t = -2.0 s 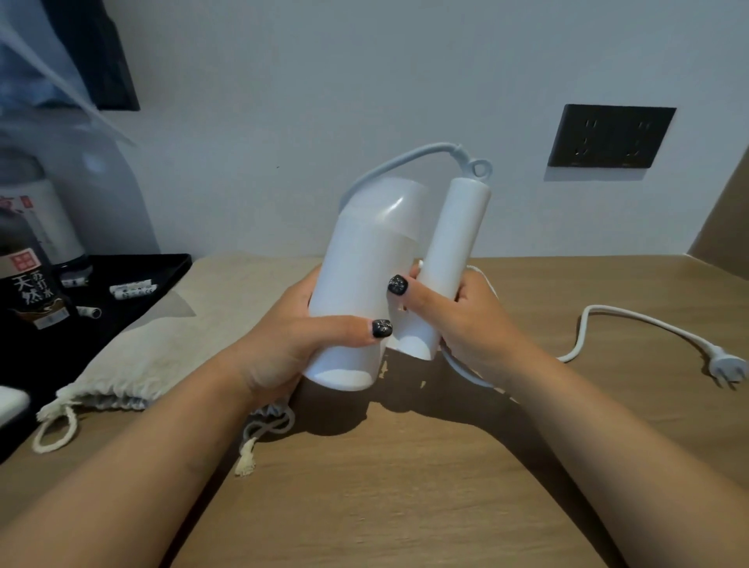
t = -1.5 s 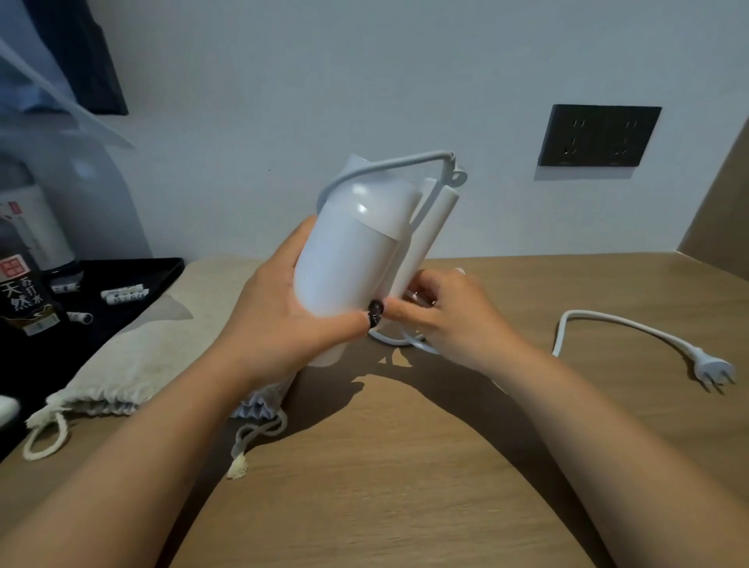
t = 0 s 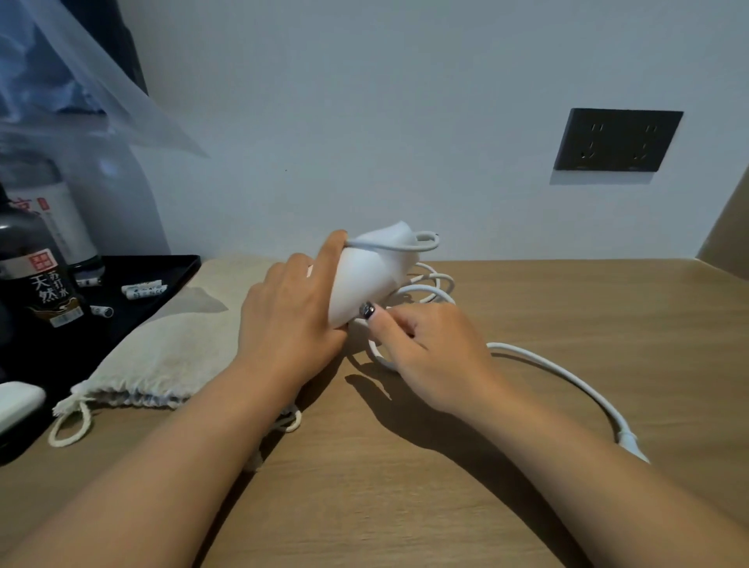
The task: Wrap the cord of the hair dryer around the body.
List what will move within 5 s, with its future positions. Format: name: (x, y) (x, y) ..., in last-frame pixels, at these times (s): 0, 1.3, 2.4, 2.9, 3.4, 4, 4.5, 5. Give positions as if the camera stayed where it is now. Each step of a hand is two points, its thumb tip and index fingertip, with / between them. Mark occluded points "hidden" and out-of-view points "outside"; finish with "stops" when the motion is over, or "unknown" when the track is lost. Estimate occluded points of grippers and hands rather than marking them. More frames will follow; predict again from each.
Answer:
white folding hair dryer with cord: (360, 278) (408, 269) (369, 260) (349, 253) (391, 277) (404, 276) (406, 268) (379, 309)
left hand: (348, 319)/(338, 233) (378, 322)/(333, 237) (386, 325)/(366, 266) (340, 311)/(318, 231) (331, 321)/(362, 248) (353, 288)/(380, 226) (393, 297)/(351, 196) (362, 370)/(390, 313)
right hand: (370, 305)/(379, 352) (433, 250)/(422, 284) (435, 241)/(410, 321) (442, 239)/(405, 335) (428, 241)/(401, 327) (418, 255)/(406, 305) (419, 256)/(421, 293) (388, 307)/(404, 304)

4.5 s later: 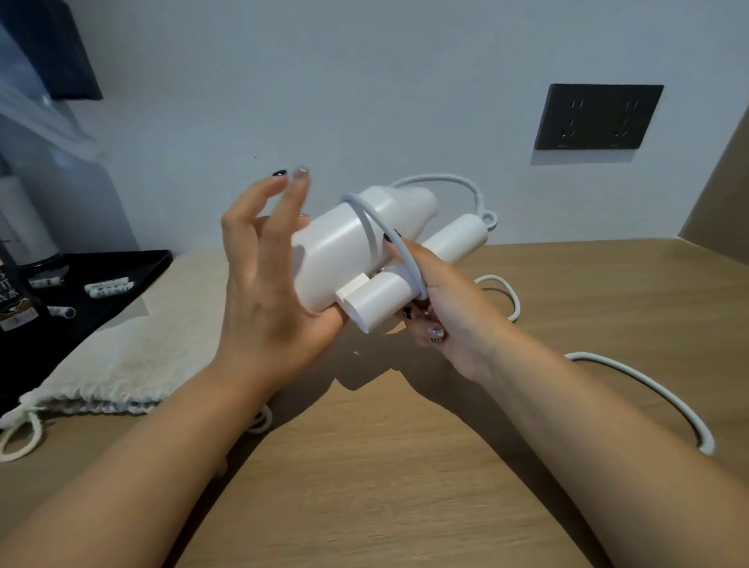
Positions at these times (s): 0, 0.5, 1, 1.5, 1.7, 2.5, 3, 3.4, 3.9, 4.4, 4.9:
white folding hair dryer with cord: (374, 254) (346, 298) (359, 278) (360, 270) (351, 264) (355, 268) (386, 266) (393, 258) (375, 245) (367, 240) (357, 243)
left hand: (361, 285)/(308, 177) (326, 363)/(360, 302) (363, 345)/(354, 272) (372, 332)/(353, 269) (374, 326)/(337, 258) (356, 333)/(322, 241) (399, 317)/(338, 205) (362, 292)/(377, 291) (362, 315)/(361, 259) (377, 308)/(325, 246) (379, 300)/(311, 246)
right hand: (389, 241)/(392, 280) (353, 295)/(374, 292) (389, 264)/(387, 293) (398, 230)/(411, 284) (398, 228)/(418, 305) (348, 259)/(365, 323) (402, 232)/(373, 263) (429, 227)/(386, 246) (413, 219)/(392, 287) (413, 206)/(423, 298) (417, 214)/(414, 298)

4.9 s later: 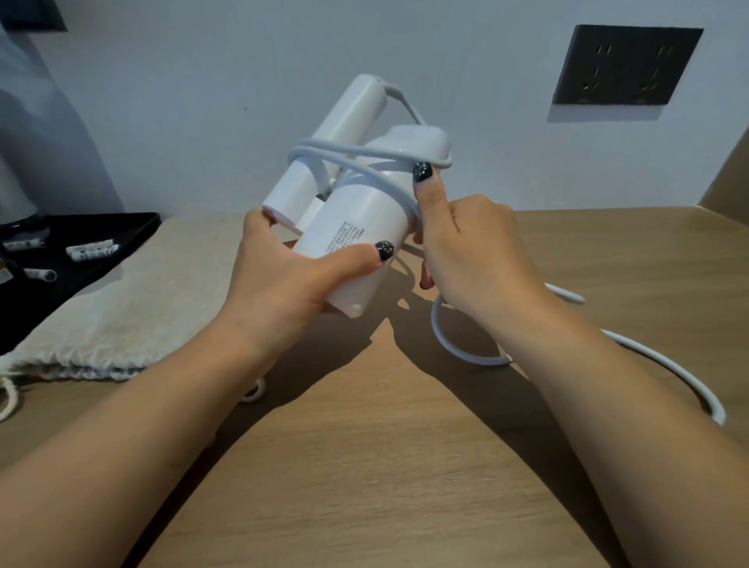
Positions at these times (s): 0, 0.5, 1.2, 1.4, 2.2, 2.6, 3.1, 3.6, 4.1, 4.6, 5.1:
white folding hair dryer with cord: (357, 197) (331, 202) (369, 215) (383, 214) (372, 250) (364, 264) (339, 239) (281, 204) (282, 198) (263, 187) (244, 185)
left hand: (381, 259)/(306, 203) (364, 253)/(276, 203) (361, 288)/(328, 184) (355, 292)/(347, 190) (339, 310)/(372, 270) (360, 290)/(371, 268) (333, 270)/(354, 255) (286, 205)/(301, 213) (292, 206)/(309, 213) (263, 193)/(289, 199) (247, 187)/(272, 195)
right hand: (425, 163)/(419, 261) (425, 233)/(424, 264) (401, 176)/(418, 211) (448, 152)/(400, 208) (363, 230)/(370, 238) (393, 245)/(407, 227) (416, 179)/(379, 189) (391, 266)/(396, 281) (485, 200)/(468, 224) (481, 219)/(456, 239) (453, 248)/(431, 216)

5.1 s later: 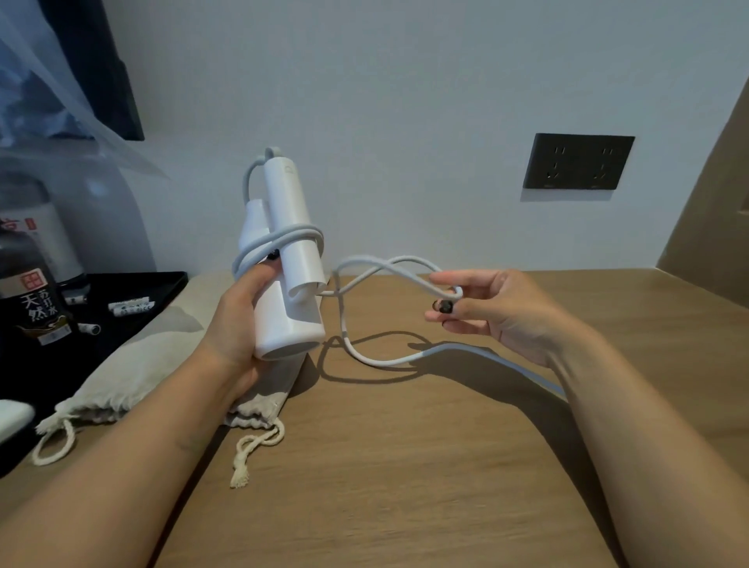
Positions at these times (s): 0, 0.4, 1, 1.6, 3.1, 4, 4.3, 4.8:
white folding hair dryer with cord: (282, 261) (289, 263) (292, 263) (302, 266) (333, 286) (385, 282) (396, 266) (398, 271)
left hand: (283, 263)/(303, 268) (288, 268)/(308, 274) (290, 268)/(311, 271) (309, 275)/(299, 277) (335, 292)/(297, 270) (388, 325)/(352, 233) (359, 276)/(372, 307) (372, 289)/(380, 304)
right hand: (446, 311)/(428, 285) (478, 272)/(467, 276) (492, 282)/(490, 270) (527, 292)/(512, 300) (398, 282)/(400, 339) (424, 251)/(375, 280) (439, 246)/(396, 268) (443, 251)/(397, 298)

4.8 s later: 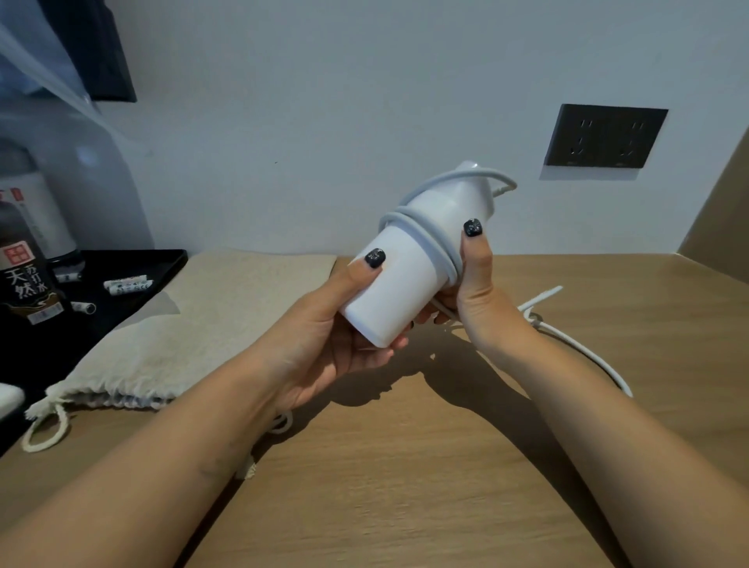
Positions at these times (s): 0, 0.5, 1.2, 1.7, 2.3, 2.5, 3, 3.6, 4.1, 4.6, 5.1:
white folding hair dryer with cord: (418, 248) (415, 260) (410, 257) (425, 242) (394, 267) (387, 255) (360, 228) (335, 226) (357, 235) (326, 220) (290, 210)
left hand: (391, 267)/(397, 286) (402, 292)/(388, 256) (407, 311)/(350, 213) (422, 306)/(351, 183) (409, 357)/(396, 295) (403, 346)/(385, 278) (376, 316)/(363, 278) (351, 303)/(345, 277) (354, 320)/(363, 286) (344, 286)/(345, 266) (322, 262)/(318, 256)
right hand: (474, 226)/(413, 279) (459, 232)/(427, 313) (428, 237)/(419, 271) (458, 219)/(416, 249) (408, 244)/(396, 268) (437, 231)/(403, 284) (445, 257)/(446, 218) (447, 252)/(446, 231) (414, 285)/(396, 279) (483, 230)/(478, 222) (550, 206)/(528, 208)

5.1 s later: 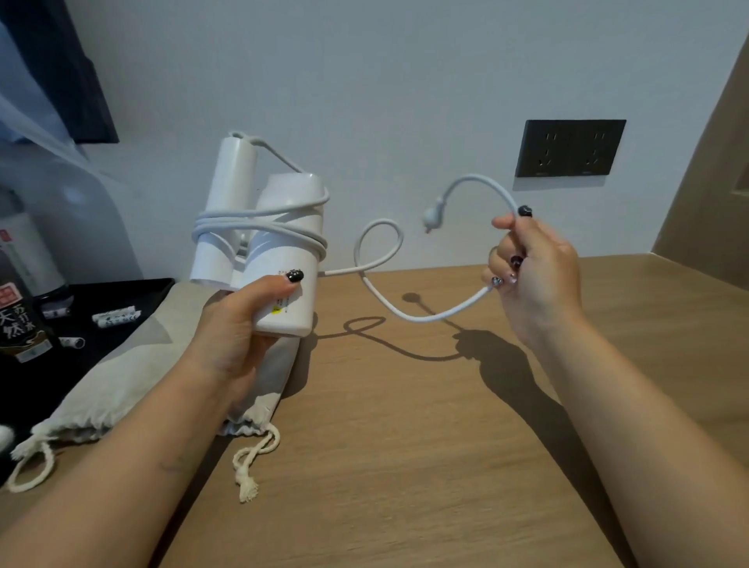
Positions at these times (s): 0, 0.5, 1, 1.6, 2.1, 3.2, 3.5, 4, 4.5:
white folding hair dryer with cord: (267, 239) (291, 236) (300, 241) (315, 261) (260, 234) (307, 246) (257, 225) (257, 213) (234, 193)
left hand: (299, 286)/(298, 279) (309, 310)/(322, 277) (299, 315)/(331, 286) (320, 321)/(324, 308) (271, 285)/(279, 267) (306, 347)/(326, 322) (291, 285)/(298, 273) (294, 273)/(299, 269) (237, 255)/(286, 217)
right hand: (514, 220)/(493, 223) (470, 245)/(455, 263) (450, 294)/(437, 301) (495, 220)/(477, 210) (482, 230)/(454, 243) (403, 244)/(401, 248) (426, 246)/(424, 241) (367, 417)/(372, 425) (377, 342)/(375, 349)

